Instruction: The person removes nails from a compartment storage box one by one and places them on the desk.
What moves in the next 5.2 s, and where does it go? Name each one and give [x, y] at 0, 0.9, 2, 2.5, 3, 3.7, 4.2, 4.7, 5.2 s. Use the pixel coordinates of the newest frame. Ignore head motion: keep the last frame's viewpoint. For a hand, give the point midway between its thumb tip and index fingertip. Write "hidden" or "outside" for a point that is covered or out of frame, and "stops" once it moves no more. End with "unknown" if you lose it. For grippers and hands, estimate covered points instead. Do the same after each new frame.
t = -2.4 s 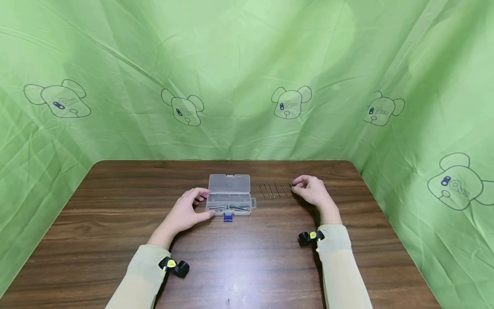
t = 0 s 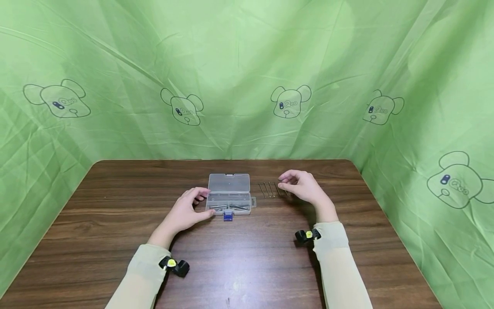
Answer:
thin metal nail: hidden hidden hidden hidden hidden hidden hidden [232, 204] [233, 191]
right hand: [279, 183] [259, 188] [232, 195] [231, 202] [230, 202] [230, 202] [232, 203] [234, 201] [235, 193]

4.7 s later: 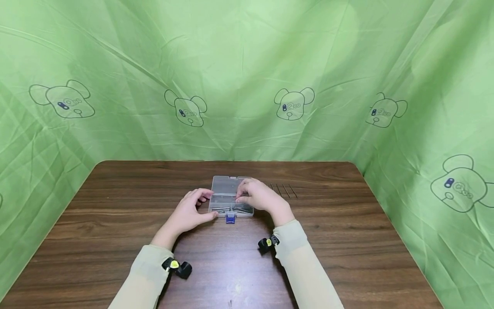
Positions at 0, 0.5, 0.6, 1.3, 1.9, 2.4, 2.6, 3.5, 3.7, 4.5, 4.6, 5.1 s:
thin metal nail: [235, 205] [236, 192] [236, 190] [281, 175] [301, 182] [301, 189] stops
right hand: [236, 202] [238, 194] [238, 192] [282, 176] [303, 181] [301, 184] [301, 186] [301, 189] [301, 189] [301, 189] [301, 189] [302, 185]

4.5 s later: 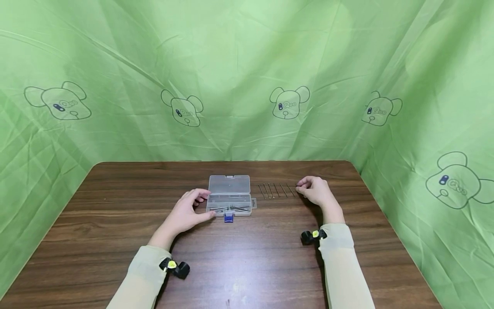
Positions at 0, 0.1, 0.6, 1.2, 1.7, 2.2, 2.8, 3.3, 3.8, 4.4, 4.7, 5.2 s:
thin metal nail: hidden hidden hidden hidden hidden hidden hidden hidden hidden hidden [215, 211] [219, 189]
right hand: [298, 188] [298, 188] [299, 184] [291, 180] [263, 184] [232, 188] [212, 208] [211, 211] [211, 211] [211, 212] [210, 210] [216, 190]

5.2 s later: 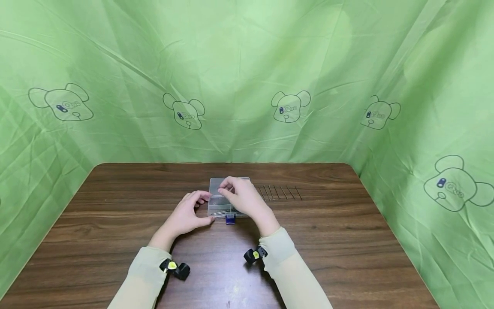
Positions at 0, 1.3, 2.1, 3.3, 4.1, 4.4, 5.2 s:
thin metal nail: [220, 191] [272, 202] [269, 212] stops
right hand: [217, 191] [268, 197] [266, 208] [266, 212] [265, 210] [266, 208] [233, 200]

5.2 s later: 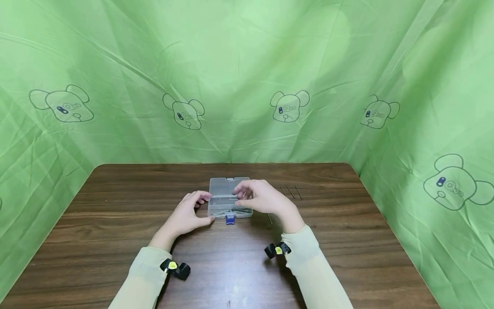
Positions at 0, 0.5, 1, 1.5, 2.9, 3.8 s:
right hand: [233, 200] [218, 204] [217, 209] [214, 211] [215, 213] [213, 208]

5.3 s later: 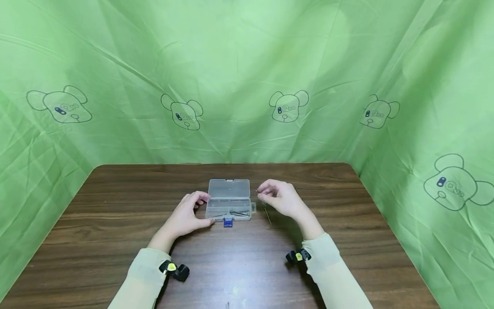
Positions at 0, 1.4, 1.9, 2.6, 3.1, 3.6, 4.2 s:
thin metal nail: [260, 197] [273, 214] [273, 214] [274, 215] [274, 217] [274, 217] hidden
right hand: [257, 196] [272, 213] [273, 213] [272, 212] [269, 205] [252, 195] [224, 199]

